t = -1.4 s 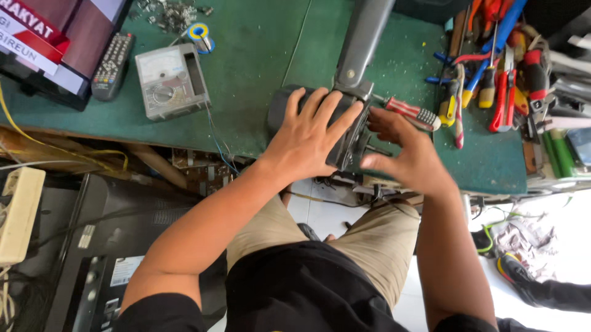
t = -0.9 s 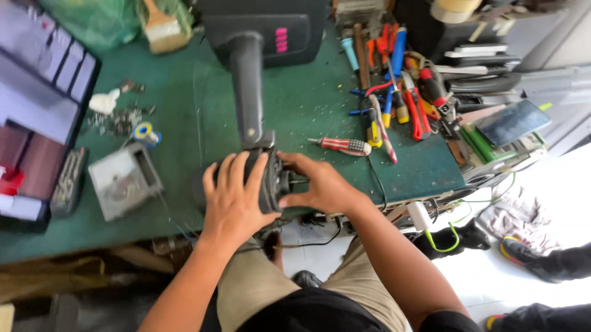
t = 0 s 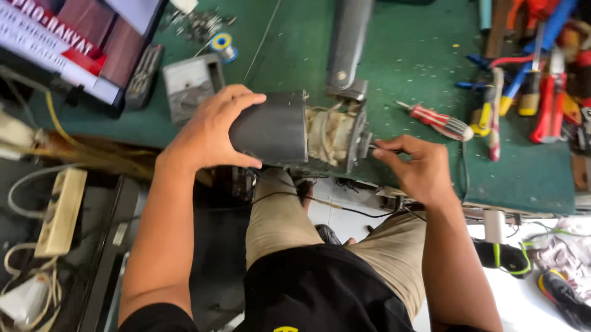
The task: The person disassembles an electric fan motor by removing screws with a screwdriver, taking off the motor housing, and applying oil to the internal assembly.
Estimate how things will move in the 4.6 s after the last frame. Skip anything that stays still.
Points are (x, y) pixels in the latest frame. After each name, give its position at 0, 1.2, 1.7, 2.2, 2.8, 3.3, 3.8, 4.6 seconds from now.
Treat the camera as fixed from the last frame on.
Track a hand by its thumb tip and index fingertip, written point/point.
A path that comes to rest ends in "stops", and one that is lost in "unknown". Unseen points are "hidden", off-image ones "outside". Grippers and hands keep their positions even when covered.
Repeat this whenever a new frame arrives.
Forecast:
dark gray cup-shaped motor housing: (270, 127) (201, 144) (188, 145) (173, 146) outside hidden hidden outside
electric fan body with motor and stand: (349, 55) (353, 34) (353, 34) (353, 34) (353, 34) (353, 34) (353, 34) (349, 8)
round dark gray motor front plate: (357, 138) (357, 141) (357, 141) (357, 141) (357, 141) (357, 141) (357, 141) (311, 114)
left hand: (258, 172)/(261, 99) (224, 184)/(161, 147) unknown
right hand: (376, 153)/(379, 146) (503, 1)/outside outside (473, 5)/(493, 5) (529, 75)/(523, 91) (520, 259)/(520, 258) (449, 177)/(452, 178) (422, 153)/(424, 152)

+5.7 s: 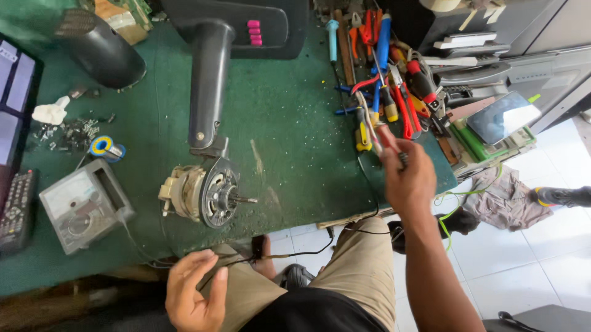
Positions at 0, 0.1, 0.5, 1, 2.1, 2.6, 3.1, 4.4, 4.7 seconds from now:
electric fan body with motor and stand: (209, 97) (209, 97) (209, 97) (209, 97) (201, 116) (204, 78) (205, 89) (200, 99) (205, 84)
round dark gray motor front plate: (221, 194) (221, 194) (221, 194) (221, 194) (214, 204) (213, 180) (209, 185) (206, 188) (212, 183)
short red and white screwdriver: (390, 145) (411, 144) (409, 145) hidden (381, 151) stops
long screwdriver with yellow and black handle: (362, 127) (362, 127) (362, 127) (366, 133) (369, 259) (341, 252) (317, 246) (338, 208) (336, 200)
left hand: (222, 267)/(214, 257) (204, 272)/(197, 263) (174, 265)/(169, 254) (195, 234)/(179, 223) (225, 218)/(164, 211) (229, 205)/(152, 177) (224, 207)/(158, 182) (222, 206)/(157, 187) (226, 199)/(162, 179)
right hand: (387, 151)/(396, 145) (405, 153)/(415, 145) (404, 138)/(409, 141) (361, 151)/(376, 136) outside/(351, 310) unknown

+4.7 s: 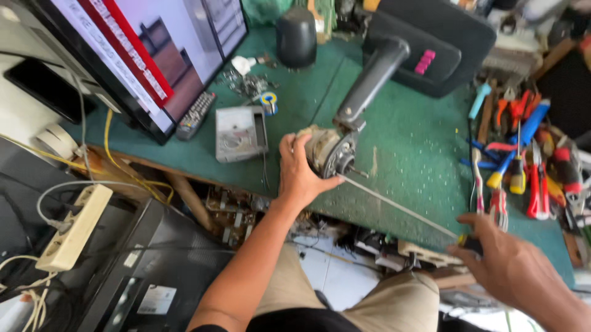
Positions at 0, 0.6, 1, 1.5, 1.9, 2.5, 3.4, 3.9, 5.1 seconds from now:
electric fan body with motor and stand: (371, 85) (378, 81) (357, 83) (357, 94) (358, 92) (355, 96) (360, 84) (363, 83) (359, 89)
round dark gray motor front plate: (340, 158) (342, 151) (332, 149) (349, 143) (347, 142) (347, 142) (349, 140) (352, 141) (343, 146)
long screwdriver with yellow and black handle: (434, 226) (430, 218) (425, 207) (443, 205) (441, 202) (446, 206) (455, 190) (455, 185) (464, 188)
left hand: (340, 177)/(308, 136) (345, 173)/(321, 130) (343, 172)/(315, 127) (348, 162)/(346, 155) (345, 160)/(345, 157) (343, 161)/(342, 159) (363, 153)/(349, 131) (368, 151)/(355, 140) (378, 153)/(387, 148)
right hand: (451, 248)/(463, 226) (452, 241)/(445, 230) (429, 211)/(435, 217) (426, 205)/(436, 196) (413, 194)/(422, 192) (390, 185)/(398, 183) (394, 165)/(397, 165) (395, 161)/(396, 164) (513, 226)/(532, 208)

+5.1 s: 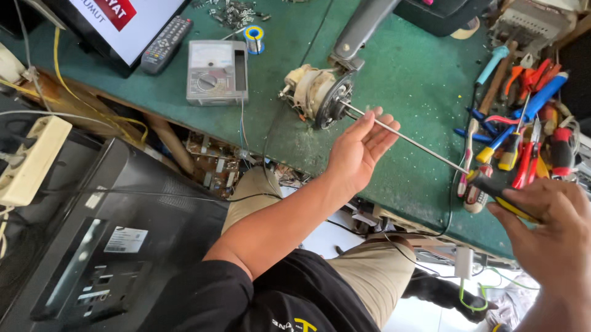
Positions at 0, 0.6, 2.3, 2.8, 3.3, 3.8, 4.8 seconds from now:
electric fan body with motor and stand: (360, 32) (360, 32) (360, 32) (360, 32) (377, 15) (364, 35) (343, 59)
long screwdriver with yellow and black handle: (452, 164) (436, 164) (419, 144) (453, 153) (452, 165) (447, 168) (412, 191)
left hand: (369, 117)/(380, 112) (383, 128)/(384, 113) (268, 163)/(272, 145) (283, 227)/(276, 231) (333, 103)/(339, 98) (341, 99)/(345, 98) (360, 139)/(359, 136)
right hand: (492, 208)/(516, 194) (436, 168)/(443, 168) (412, 142)/(428, 151) (395, 130)/(410, 136) (395, 136)/(404, 127) (405, 140)/(405, 140) (372, 152)/(382, 168)

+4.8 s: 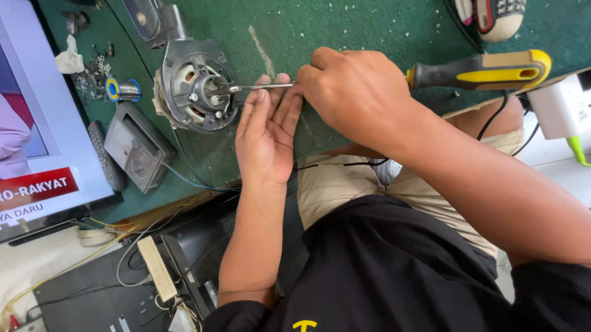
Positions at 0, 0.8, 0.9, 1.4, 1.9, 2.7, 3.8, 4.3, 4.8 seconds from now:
electric fan body with motor and stand: (162, 41) (162, 41) (162, 41) (162, 41) (143, 27) outside outside outside outside
round dark gray motor front plate: (200, 87) (200, 87) (200, 87) (200, 87) (200, 92) (217, 77) (217, 90) (114, 41) outside
long screwdriver with yellow and black handle: (392, 77) (390, 63) (387, 61) (384, 47) (366, 58) (362, 55) (427, 16) outside (327, 32)
left hand: (265, 96)/(268, 85) (260, 81)/(268, 80) (263, 79)/(264, 76) (265, 103)/(266, 79) (233, 139)/(162, 112) (227, 125)/(196, 79) (236, 134)/(203, 78) (164, 87)/(52, 10) outside
right hand: (297, 87)/(327, 91) (298, 77)/(315, 81) (292, 84)/(323, 69) (395, 69)/(393, 27) (355, 72)/(375, 55) (331, 69)/(355, 55) (359, 38)/(382, 20) outside (297, 50)/(303, 26)

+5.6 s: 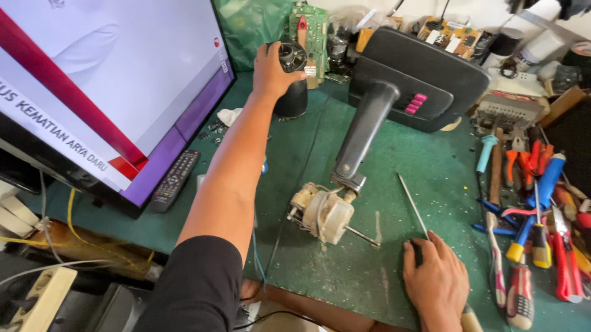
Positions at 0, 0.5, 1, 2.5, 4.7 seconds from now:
electric fan body with motor and stand: (364, 134) (364, 134) (364, 134) (374, 163) hidden
round dark gray motor front plate: (291, 57) hidden hidden (289, 69) (289, 69)
long screwdriver with yellow and black handle: (434, 254) (442, 261) (444, 255) (408, 204) hidden
left hand: (304, 73)/(280, 42) (300, 96)/(281, 71) (340, 178)/(333, 154) (353, 266)/(330, 213) unknown
right hand: (408, 248)/(415, 242) (406, 252)/(415, 248) (414, 248)/(420, 243) (376, 215)/(379, 214) unknown

